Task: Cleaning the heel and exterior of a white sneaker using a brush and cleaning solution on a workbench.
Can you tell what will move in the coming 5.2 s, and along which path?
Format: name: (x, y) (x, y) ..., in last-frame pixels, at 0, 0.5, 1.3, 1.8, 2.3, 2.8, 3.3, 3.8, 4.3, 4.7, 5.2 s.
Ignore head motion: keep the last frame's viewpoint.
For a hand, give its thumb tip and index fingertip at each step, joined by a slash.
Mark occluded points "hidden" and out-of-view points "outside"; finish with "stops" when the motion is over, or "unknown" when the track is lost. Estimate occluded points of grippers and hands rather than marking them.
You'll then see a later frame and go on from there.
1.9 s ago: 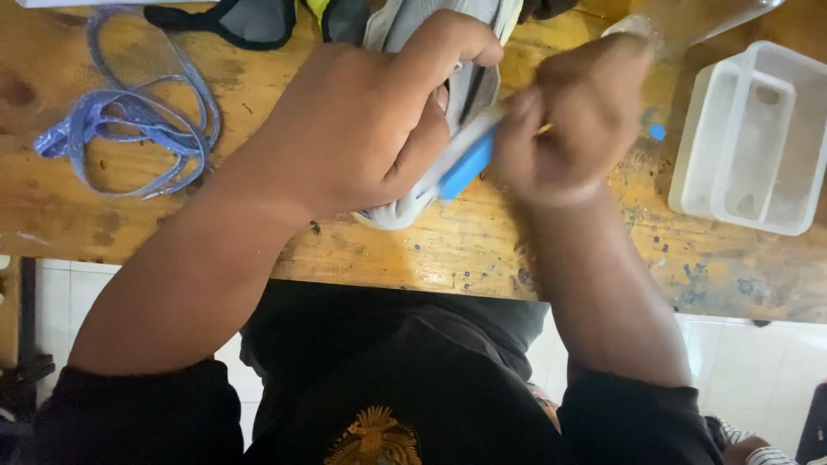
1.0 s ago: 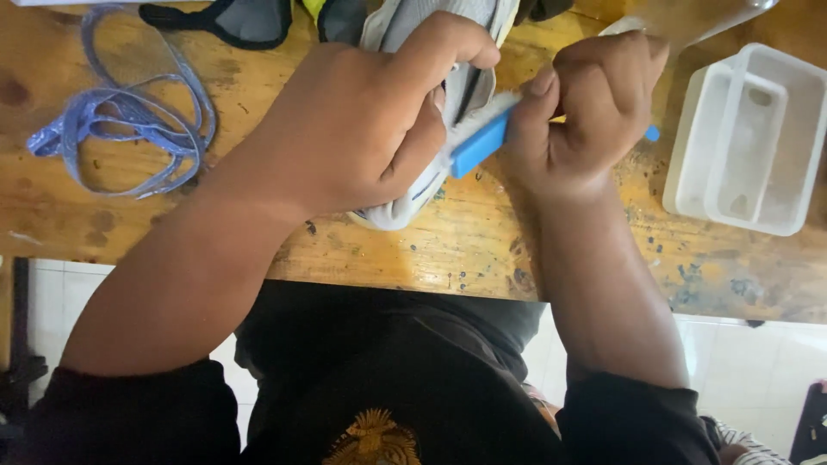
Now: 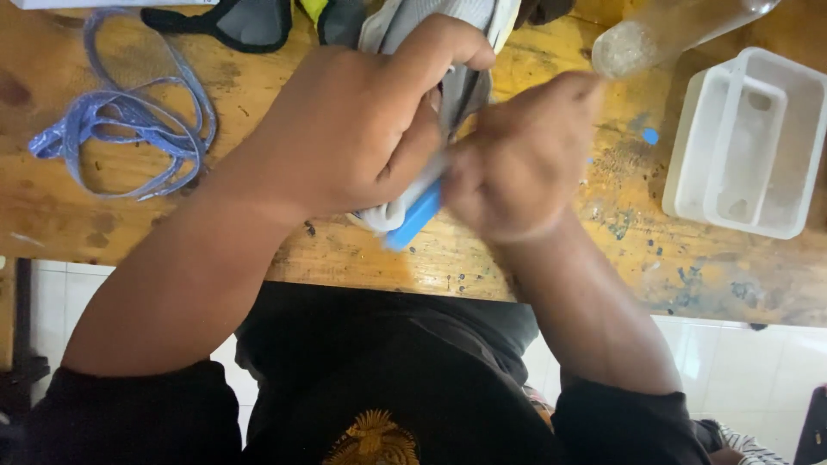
blue and red scrub brush: (428, 207) (390, 245) (444, 191) (408, 227) (401, 234) (436, 206) (468, 170) (479, 154) (453, 183) (473, 163) (423, 214)
right hand: (471, 147)/(475, 142) (413, 203)/(428, 188) (495, 133)/(480, 139) (441, 178)/(455, 166) (429, 183)/(446, 175) (474, 154)/(476, 153) (527, 105)/(515, 136) (534, 93)/(539, 118) (503, 130)/(505, 125) (530, 108)/(527, 121) (464, 166)/(461, 145)

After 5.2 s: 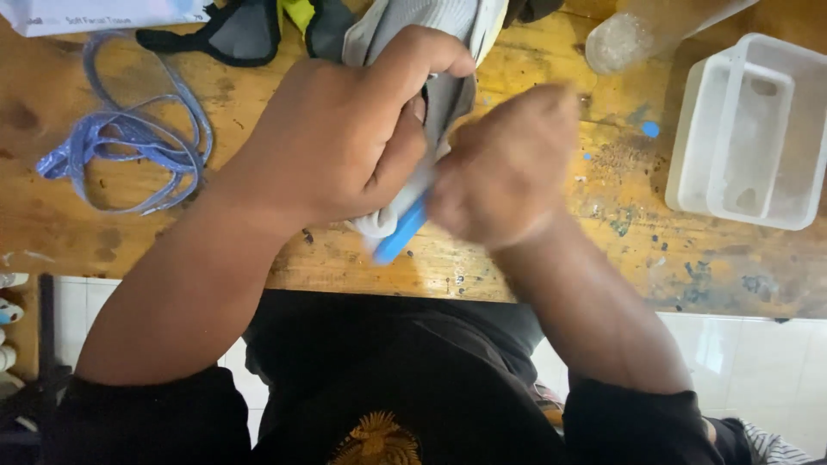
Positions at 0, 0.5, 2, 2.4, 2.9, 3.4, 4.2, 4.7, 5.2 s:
blue and red scrub brush: (411, 222) (388, 245) (440, 192) (428, 206) (461, 168) (455, 175) (466, 164) (444, 188) (401, 230)
right hand: (448, 174)/(446, 153) (419, 205)/(435, 191) (484, 139)/(481, 141) (459, 164)/(469, 156) (515, 106)/(504, 134) (513, 110)/(495, 125) (509, 102)/(518, 128) (495, 131)/(487, 141) (432, 188)/(443, 168)

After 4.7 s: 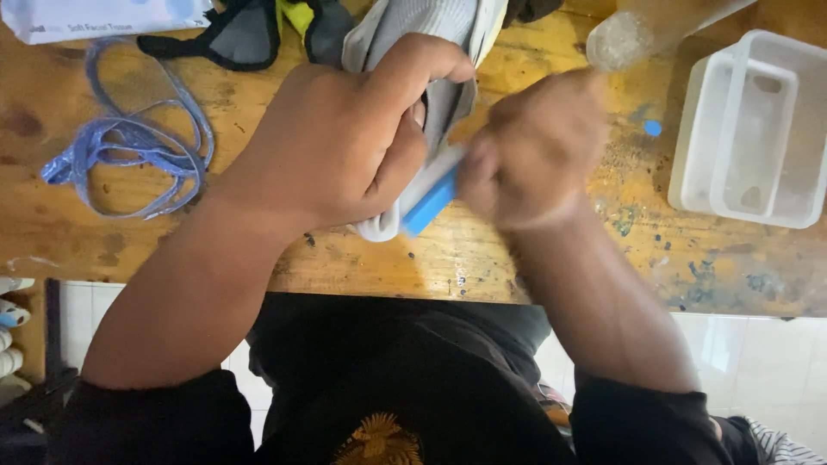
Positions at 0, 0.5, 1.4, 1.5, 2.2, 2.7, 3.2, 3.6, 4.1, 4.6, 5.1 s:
blue and red scrub brush: (442, 191) (400, 234) (396, 242) (386, 256) (446, 188) (423, 210) (394, 240) (434, 201) (436, 195) (439, 192) (408, 222)
right hand: (493, 134)/(485, 144) (430, 192)/(441, 171) (426, 200)/(439, 188) (412, 213)/(425, 205) (486, 128)/(495, 148) (463, 153)/(466, 160) (425, 185)/(437, 180) (475, 146)/(472, 147) (478, 143)/(481, 148) (484, 143)/(484, 150) (442, 174)/(452, 155)

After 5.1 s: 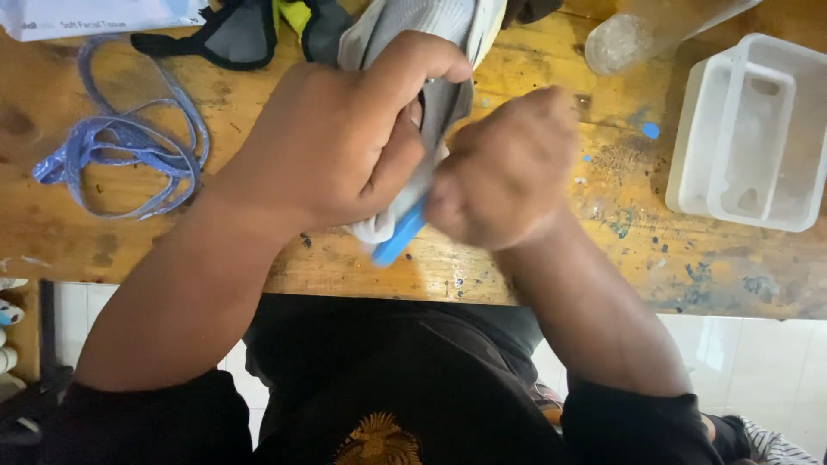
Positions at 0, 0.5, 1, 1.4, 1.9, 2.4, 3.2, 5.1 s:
blue and red scrub brush: (408, 226) (379, 256) (405, 232) (397, 241) (445, 187) (475, 155) (470, 163) (595, 24)
white sneaker: (432, 99) (428, 104) (431, 102) (430, 103) (432, 101) (436, 100) (436, 99) (412, 71)
right hand: (443, 178)/(453, 159) (410, 213)/(431, 206) (432, 200)/(446, 174) (422, 211)/(436, 197) (496, 128)/(488, 139) (526, 97)/(533, 121) (523, 105)/(525, 127) (600, 57)/(618, 42)

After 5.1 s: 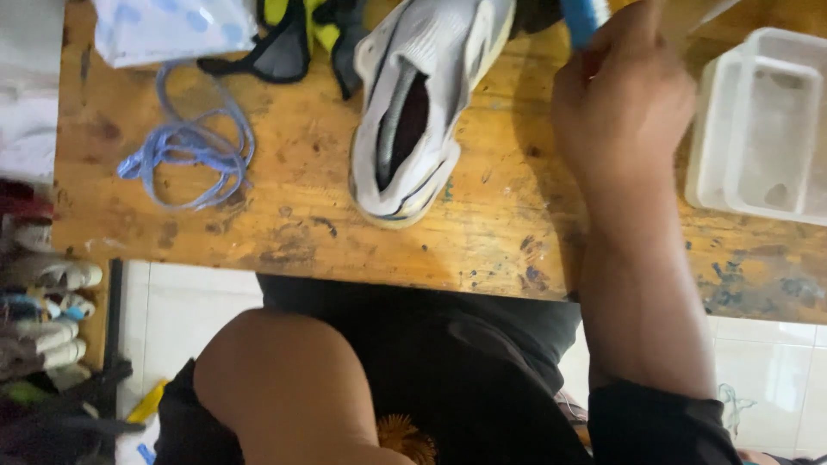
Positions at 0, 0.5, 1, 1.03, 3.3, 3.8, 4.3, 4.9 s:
blue and red scrub brush: (588, 35) (580, 38) (567, 41) (563, 42) (547, 80) stops
gray and yellow microfiber cloth: (300, 37) (300, 37) (300, 37) (300, 37) (478, 143) (464, 176) (455, 202) (423, 244)
right hand: (596, 64)/(609, 49) (593, 75)/(600, 69) (578, 93)/(588, 92) (578, 92)/(587, 96) (485, 162)/(487, 109) (480, 187)/(467, 146) (472, 205)/(451, 174) (407, 247)/(406, 217)

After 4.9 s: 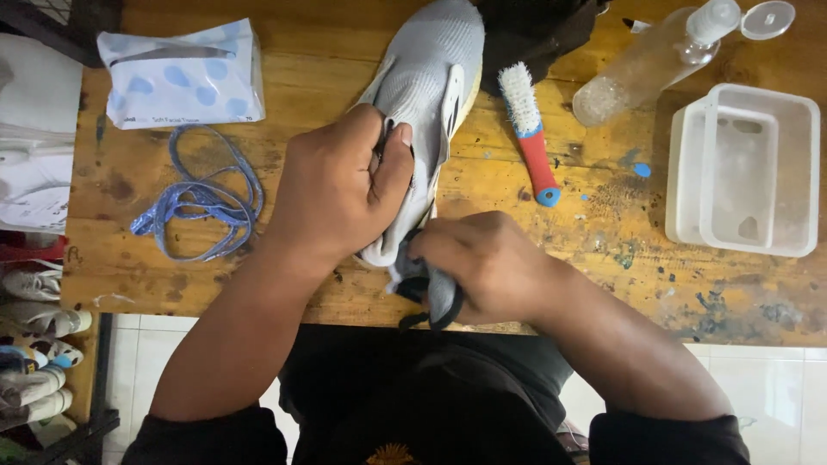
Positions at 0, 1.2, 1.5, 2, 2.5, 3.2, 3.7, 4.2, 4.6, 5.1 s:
blue and red scrub brush: (530, 136) (530, 136) (530, 136) (530, 136) (530, 136) (530, 136) (530, 136) (530, 136) (549, 141) (523, 121)
gray and yellow microfiber cloth: (428, 280) (414, 265) (436, 296) (406, 247) (442, 285) (432, 259) (541, 206) (521, 220) (278, 78) (351, 78)
white sneaker: (420, 133) (417, 133) (418, 133) (416, 131) (421, 140) (419, 144) (468, 165) stops
left hand: (402, 134)/(365, 165) (386, 125)/(370, 167) (393, 125)/(371, 172) (393, 131)/(374, 170) (393, 125)/(376, 172) (394, 139)/(381, 167) (396, 182)/(391, 160) (451, 211)/(464, 183) (215, 33)/(193, 32) (373, 116)/(355, 120)
right hand: (416, 287)/(414, 258) (397, 280)/(394, 260) (442, 312)/(418, 281) (426, 272)/(411, 224) (455, 295)/(429, 260) (425, 268)/(419, 243) (527, 210)/(563, 175) (502, 237)/(560, 178) (536, 132)/(564, 136) (545, 151)/(557, 150)

